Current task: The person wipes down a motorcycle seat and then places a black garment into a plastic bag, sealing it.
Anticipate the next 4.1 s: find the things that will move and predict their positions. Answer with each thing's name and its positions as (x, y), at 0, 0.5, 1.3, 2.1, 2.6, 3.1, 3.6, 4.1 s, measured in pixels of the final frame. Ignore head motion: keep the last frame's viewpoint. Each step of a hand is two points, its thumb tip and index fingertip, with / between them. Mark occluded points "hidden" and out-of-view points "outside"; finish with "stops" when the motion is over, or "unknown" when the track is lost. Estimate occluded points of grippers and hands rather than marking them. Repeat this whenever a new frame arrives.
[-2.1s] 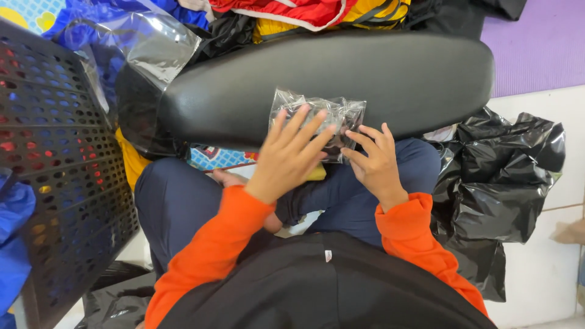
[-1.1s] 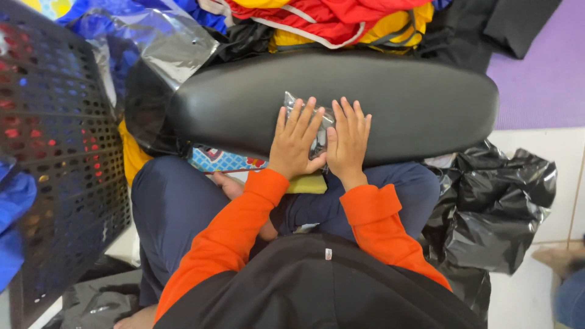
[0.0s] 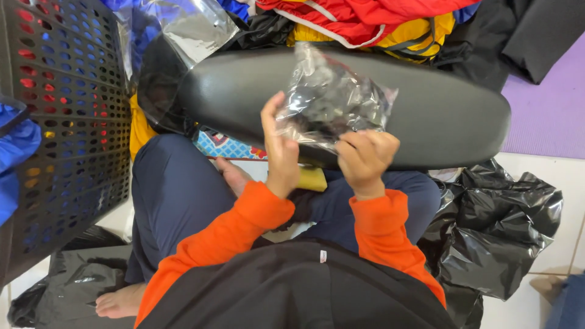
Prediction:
black garment in clear plastic bag: (335, 102) (317, 114) (324, 106) (317, 106) (319, 98) (348, 95) (348, 95) (343, 135)
glossy black plastic mailer bag: (82, 283) (82, 283) (100, 260) (77, 287) (66, 203) (340, 171) (296, 95) (308, 88)
left hand: (295, 140)/(278, 96) (242, 147)/(226, 129) (120, 267)/(113, 245) outside/(19, 256) (179, 251)/(170, 229) (252, 121)/(234, 111) (240, 98)/(241, 96) (274, 117)/(278, 112)
right hand: (341, 138)/(337, 146) (320, 138)/(327, 135) (327, 127)/(330, 132) (316, 126)/(310, 116) (319, 122)/(312, 111) (306, 222)/(338, 132) (341, 122)/(344, 110) (352, 119)/(370, 98)

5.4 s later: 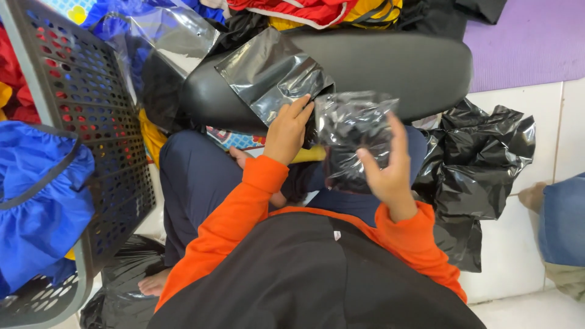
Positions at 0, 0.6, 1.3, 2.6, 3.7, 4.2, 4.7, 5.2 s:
black garment in clear plastic bag: (356, 139) (339, 151) (343, 162) (372, 143) hidden hidden hidden hidden
glossy black plastic mailer bag: (272, 78) (288, 91) (308, 92) (330, 75) (310, 97) (317, 93) (365, 62) (365, 69)
left hand: (300, 119)/(310, 104) (309, 137)/(328, 115) (323, 141)/(342, 131) (350, 158)/(379, 158) (363, 146)/(365, 141) (365, 137)/(366, 132) (367, 170)/(356, 148) (343, 167)/(326, 142)
right hand: (360, 145)/(391, 110) (338, 150)/(349, 115) (336, 152)/(348, 118) (353, 138)/(358, 124) (341, 158)/(343, 158) (332, 156)/(341, 150) (380, 169)/(381, 158) (370, 123)/(367, 111)

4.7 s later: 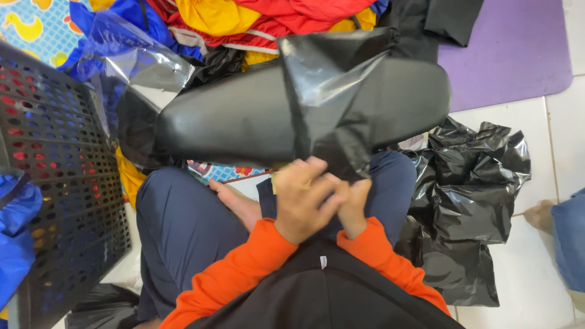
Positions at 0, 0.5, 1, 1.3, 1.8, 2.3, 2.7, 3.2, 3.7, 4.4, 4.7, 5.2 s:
glossy black plastic mailer bag: (334, 101) (337, 106) (329, 127) (324, 135) (303, 126) (297, 127) (298, 123) (292, 122) (289, 119) (284, 120) (283, 119) (283, 126)
left hand: (347, 196)/(333, 177) (326, 195)/(309, 173) (328, 205)/(313, 205) (313, 208)/(304, 210) (310, 176)/(295, 140) (316, 139)/(319, 110) (316, 145)/(323, 114) (281, 161)/(293, 153) (269, 155)/(279, 151) (270, 141)/(273, 137) (273, 146)/(271, 148) (263, 147)/(250, 132)
right hand: (359, 194)/(359, 184) (349, 153)/(345, 142) (341, 160)/(339, 146) (335, 159)/(335, 145) (333, 169)/(336, 153) (311, 161)/(318, 141) (321, 176)/(325, 159) (328, 156)/(315, 152) (334, 141)/(317, 144) (324, 122)/(319, 122) (320, 142)/(328, 140) (316, 139)/(316, 139)

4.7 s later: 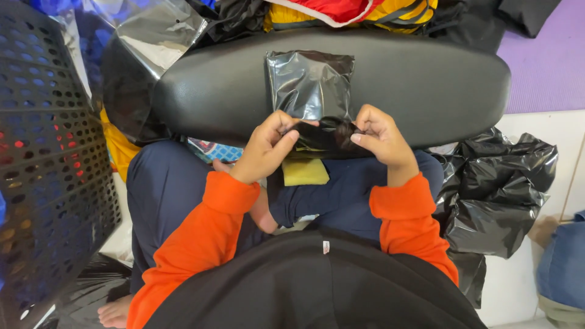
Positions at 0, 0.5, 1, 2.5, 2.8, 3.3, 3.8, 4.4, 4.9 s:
glossy black plastic mailer bag: (312, 101) (308, 106) (307, 105) (311, 102) (315, 100) (316, 99) (314, 96) (319, 100) (324, 155)
left hand: (295, 133)/(293, 136) (282, 130)/(268, 107) (276, 124)/(265, 118) (324, 133)/(328, 103) (321, 132)/(325, 107) (314, 133)/(322, 110) (307, 120)/(310, 93) (296, 145)/(295, 122) (300, 177)/(287, 113)
right hand: (349, 135)/(359, 133) (343, 127)/(344, 128) (365, 118)/(353, 114) (347, 110)/(353, 114) (297, 132)/(301, 93) (294, 128)/(299, 87) (305, 125)/(313, 90) (294, 155)/(299, 116) (356, 179)/(362, 167)

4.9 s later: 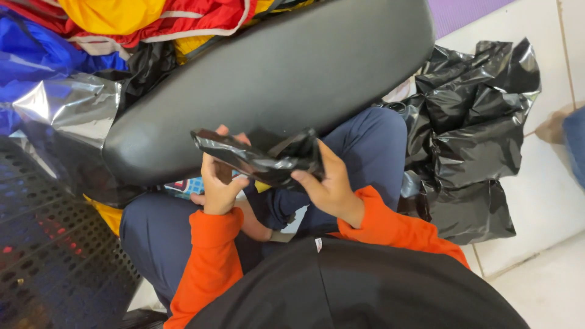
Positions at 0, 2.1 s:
left hand: (248, 186)/(218, 132) (281, 121)/(277, 102)

